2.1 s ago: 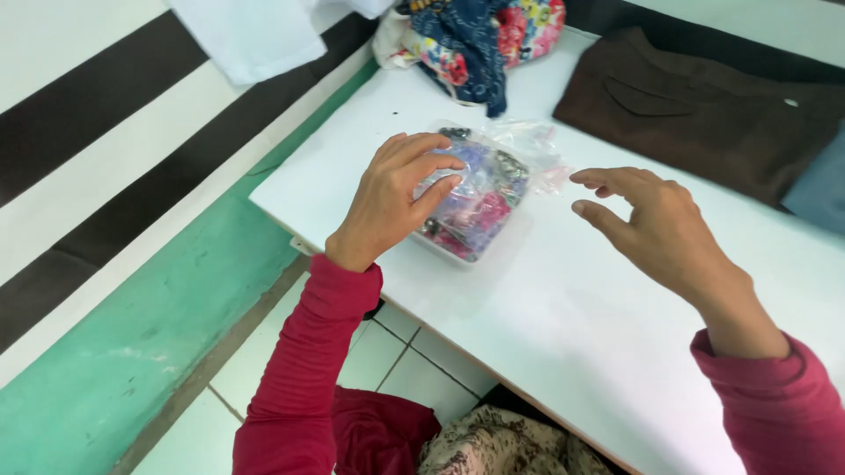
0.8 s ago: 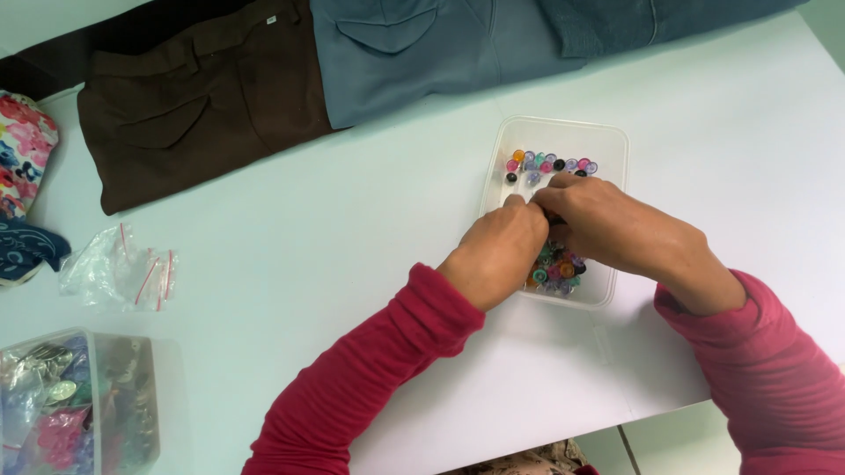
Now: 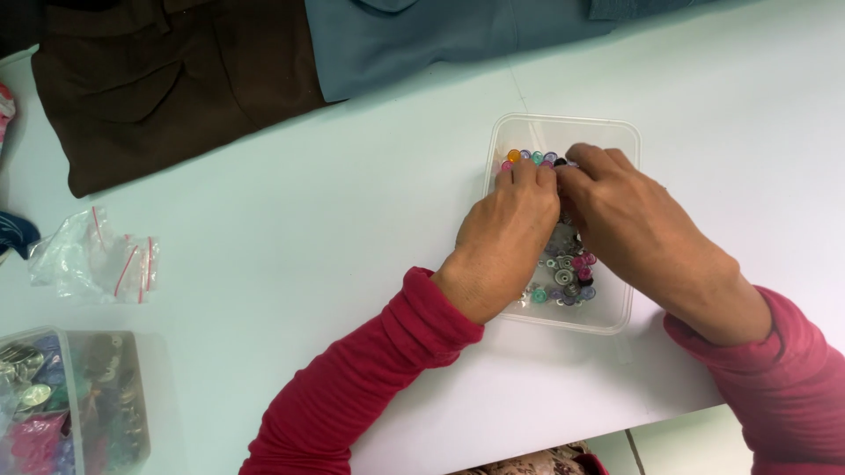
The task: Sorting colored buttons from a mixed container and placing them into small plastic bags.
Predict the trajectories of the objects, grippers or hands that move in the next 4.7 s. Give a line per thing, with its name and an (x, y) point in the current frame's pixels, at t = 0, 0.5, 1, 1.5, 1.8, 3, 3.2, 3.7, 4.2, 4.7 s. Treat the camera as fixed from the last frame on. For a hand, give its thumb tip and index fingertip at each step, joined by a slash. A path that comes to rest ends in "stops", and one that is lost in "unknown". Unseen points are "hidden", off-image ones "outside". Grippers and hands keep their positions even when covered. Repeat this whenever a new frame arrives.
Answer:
left hand: (517, 199)/(536, 191) (501, 257)/(516, 276) (497, 298)/(516, 301) (471, 269)/(524, 248) (480, 265)/(529, 234) (470, 243)/(486, 263) (473, 244)/(492, 267) (540, 274)/(548, 297) (536, 264)/(531, 273) (343, 327)/(359, 350)
right hand: (574, 194)/(573, 204) (588, 220)/(537, 202) (546, 320)/(514, 262) (554, 228)/(530, 212) (543, 223)/(528, 207) (541, 238)/(537, 250) (542, 237)/(536, 232) (583, 266)/(583, 259) (556, 228)/(551, 212) (394, 354)/(383, 345)

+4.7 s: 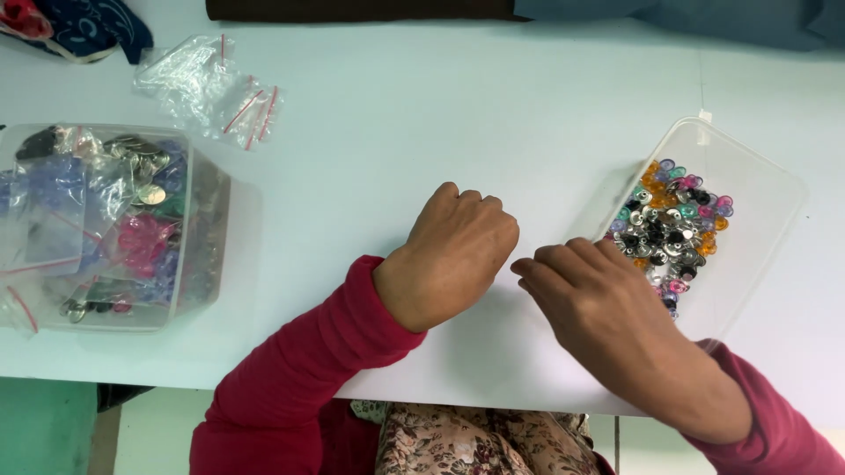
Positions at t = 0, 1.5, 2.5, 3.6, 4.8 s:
pink button: hidden hidden (508, 249) (487, 227) (487, 227)
left hand: (456, 244)/(477, 268) (640, 279)/(647, 304) (440, 216)/(474, 229) (605, 251)/(612, 282) (604, 246)/(625, 275)
right hand: (527, 278)/(519, 267) (715, 278)/(711, 302) (517, 236)/(532, 258) (649, 246)/(648, 255) (663, 237)/(655, 224)

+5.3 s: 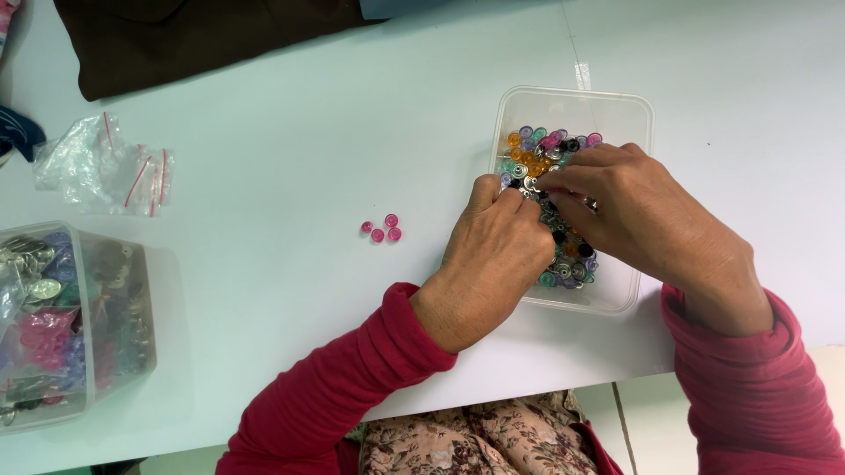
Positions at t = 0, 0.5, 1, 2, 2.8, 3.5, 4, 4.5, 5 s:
pink button: hidden hidden hidden hidden hidden (403, 250) (377, 232) (370, 231) (370, 231)
left hand: (498, 238)/(518, 262) (516, 219)/(511, 239) (375, 260)/(362, 268) (538, 150)/(543, 149) (526, 149)/(529, 152) (395, 258)/(390, 257) (374, 247)/(373, 229) (564, 161)/(577, 175) (563, 145)/(565, 157)
right hand: (558, 197)/(542, 189) (548, 197)/(532, 179) (420, 258)/(406, 265) (584, 155)/(566, 143) (573, 165)/(562, 165) (427, 278)/(414, 262) (405, 266)/(403, 258) (624, 136)/(608, 142) (604, 156)/(597, 158)

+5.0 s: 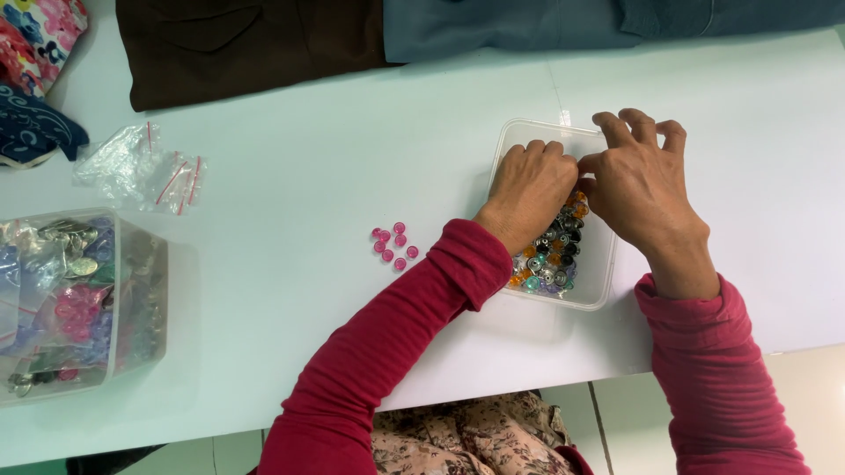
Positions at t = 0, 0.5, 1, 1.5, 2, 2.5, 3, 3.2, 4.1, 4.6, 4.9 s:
small clear zip bag with red strip: hidden hidden hidden hidden hidden hidden (262, 241) (285, 267) (338, 255) (355, 254) (359, 261)
pink button: hidden (581, 174) (425, 252) hidden hidden hidden hidden hidden hidden hidden hidden
left hand: (554, 173)/(556, 184) (531, 177)/(553, 180) (401, 248)/(401, 235) (348, 246)/(347, 228) (234, 230)/(201, 210) (238, 235)/(196, 207) (242, 239)/(218, 211) (276, 273)/(262, 235) (326, 264)/(326, 264) (333, 259)/(338, 250) (353, 256)/(351, 248)
right hand: (588, 182)/(582, 184) (594, 183)/(588, 166) (435, 253)/(428, 244) (397, 250)/(390, 238) (230, 201)/(209, 185) (241, 207)/(247, 206) (321, 292)/(296, 285) (349, 314)/(315, 306) (377, 281)/(367, 265) (395, 259)/(398, 249) (394, 260)/(396, 240)

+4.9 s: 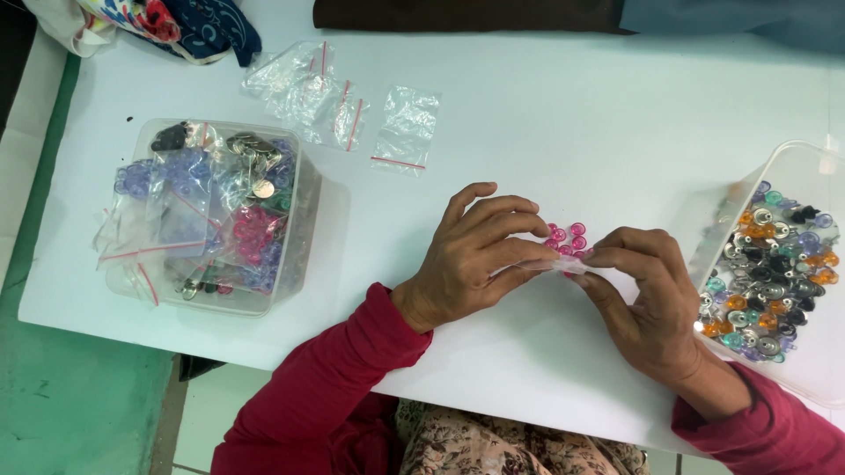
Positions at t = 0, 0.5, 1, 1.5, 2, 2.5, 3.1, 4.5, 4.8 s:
small clear zip bag with red strip: (548, 265) (544, 263) (540, 262) (532, 274) (521, 249) (515, 249) (523, 256) stops
left hand: (550, 259)/(553, 252) (546, 257)/(536, 254) (544, 254)/(533, 262) (559, 308)/(569, 234) (543, 287)/(545, 226) (537, 289)/(541, 229) (540, 296)/(549, 236) (544, 291)/(545, 233) (549, 297)/(549, 237)
right hand: (581, 272)/(597, 253) (572, 275)/(581, 260) (554, 302)/(566, 260) (549, 298)/(554, 290) (615, 244)/(607, 221) (587, 251)/(572, 229) (572, 268)/(565, 251) stops

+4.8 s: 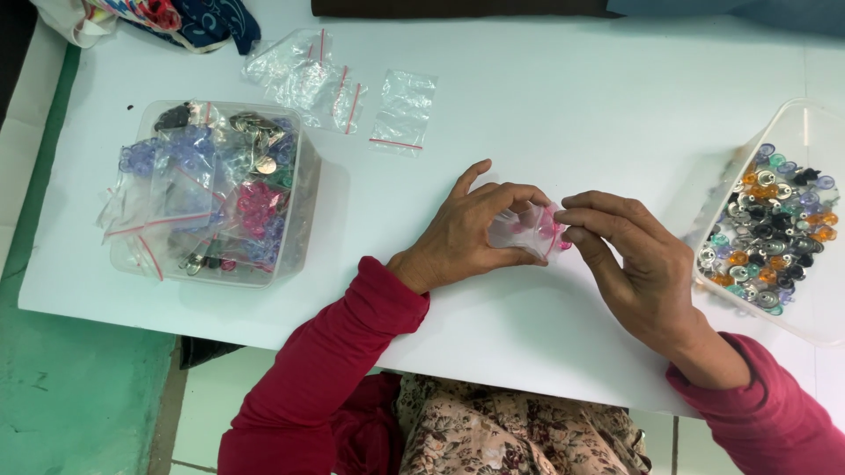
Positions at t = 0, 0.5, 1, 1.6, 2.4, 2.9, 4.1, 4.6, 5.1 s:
small clear zip bag with red strip: (524, 230) (513, 217) (512, 217) (519, 226) (518, 226) (517, 224) (521, 231) (542, 217) (554, 198)
left hand: (547, 267)/(546, 207) (539, 253)/(536, 185) (539, 256)/(536, 185) (543, 264)/(542, 201) (543, 262)/(540, 202) (542, 263)/(539, 201) (542, 270)/(550, 202) (531, 227)/(566, 185) (532, 225)/(535, 183)
right hand: (575, 230)/(563, 216) (598, 208)/(576, 189) (558, 210)/(552, 201) (567, 222)/(562, 208) (572, 233)/(566, 218) (583, 225)/(575, 207) (584, 226)/(575, 213) (547, 248)/(547, 225) (580, 220)/(585, 209)

